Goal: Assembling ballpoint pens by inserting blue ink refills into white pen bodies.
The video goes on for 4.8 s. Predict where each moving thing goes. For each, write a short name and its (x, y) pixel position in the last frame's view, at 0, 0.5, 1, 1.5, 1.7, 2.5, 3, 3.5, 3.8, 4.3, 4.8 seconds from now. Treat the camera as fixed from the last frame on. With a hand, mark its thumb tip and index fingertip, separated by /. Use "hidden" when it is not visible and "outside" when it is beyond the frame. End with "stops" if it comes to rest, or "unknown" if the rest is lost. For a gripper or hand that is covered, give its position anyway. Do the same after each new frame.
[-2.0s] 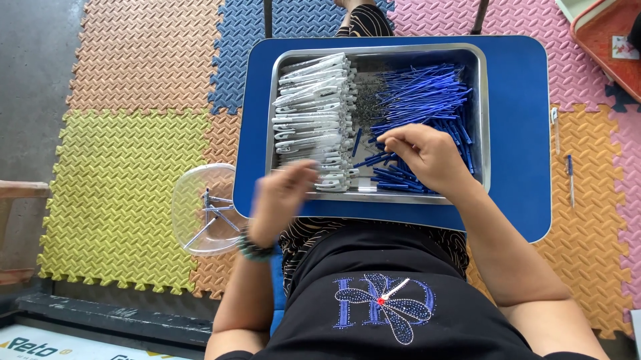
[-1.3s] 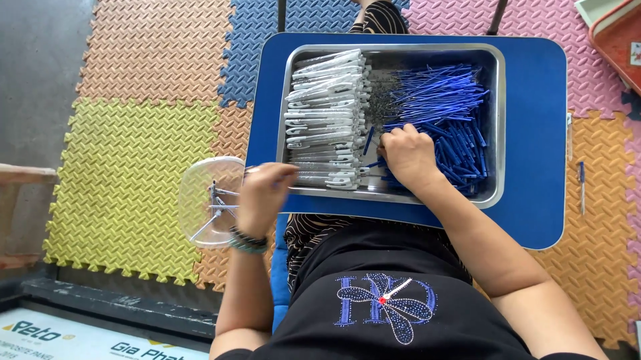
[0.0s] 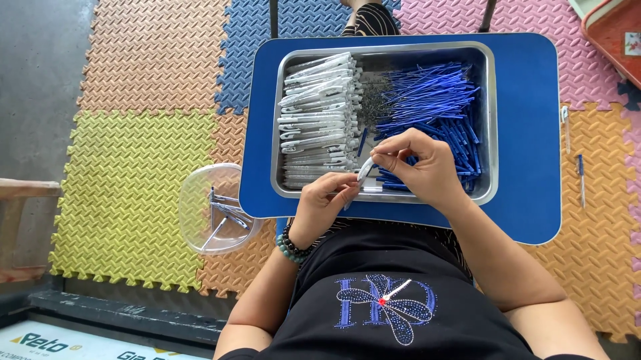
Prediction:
thin blue ink refill: hidden (420, 120) (441, 111) (412, 147) (403, 155) (352, 192) hidden hidden hidden hidden hidden
blue pen plunger: hidden hidden hidden hidden hidden (408, 142) (386, 158) (392, 153) (393, 156) (389, 163) hidden
right hand: (377, 158)/(376, 151) (436, 125)/(435, 119) (463, 107)/(472, 104) (440, 130)/(446, 122) (422, 137)/(428, 121) (409, 138)/(409, 136) (399, 151)/(396, 147) (404, 142)/(403, 137) (403, 142)/(405, 146) (396, 150)/(391, 157) (386, 155)/(387, 170)

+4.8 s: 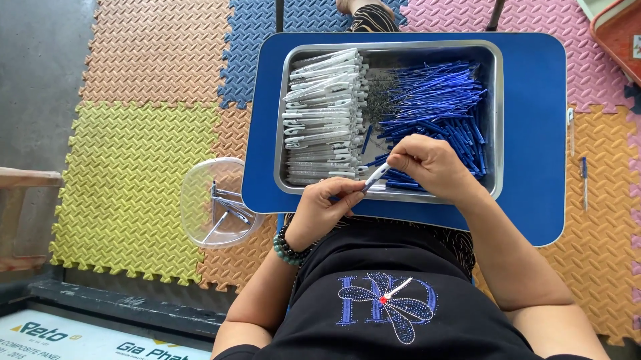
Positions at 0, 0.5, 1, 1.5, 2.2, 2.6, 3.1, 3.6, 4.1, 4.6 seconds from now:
white pen body: (368, 185) (368, 186) (365, 185) (364, 187) (363, 185) (363, 186) (225, 167) (229, 188) (232, 209) (232, 209)
white pen body: hidden hidden hidden hidden hidden hidden (328, 184) (328, 184) (332, 184) (359, 173)
small metal spring: hidden hidden hidden hidden hidden hidden hidden hidden (389, 137) (379, 147)
left hand: (361, 194)/(366, 182) (360, 198)/(363, 186) (359, 197)/(361, 184) (358, 198)/(361, 186) (357, 198)/(360, 185) (355, 199)/(358, 187) (223, 182)/(226, 172) (254, 174)/(256, 169) (328, 179)/(330, 175) (356, 179)/(360, 168)
right hand: (390, 154)/(390, 169) (387, 156)/(393, 175) (384, 145)/(392, 180) (382, 146)/(392, 182) (386, 149)/(392, 174) (388, 154)/(383, 169) (394, 138)/(395, 135) (387, 149)/(390, 145) (398, 138)/(393, 132) (383, 152)/(383, 138)

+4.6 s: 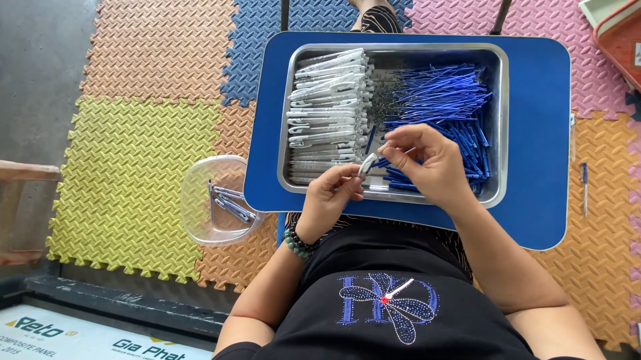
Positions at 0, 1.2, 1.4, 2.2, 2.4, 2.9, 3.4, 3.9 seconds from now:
thin blue ink refill: hidden (437, 116) (430, 125) (397, 154) (373, 171) (345, 201) hidden hidden
right hand: (386, 152)/(386, 138) (465, 113)/(467, 111) (467, 117)/(474, 116) (415, 136)/(415, 136) (394, 154)/(387, 151) (399, 161)/(397, 158) (403, 143)/(402, 133) (397, 147)/(400, 137)

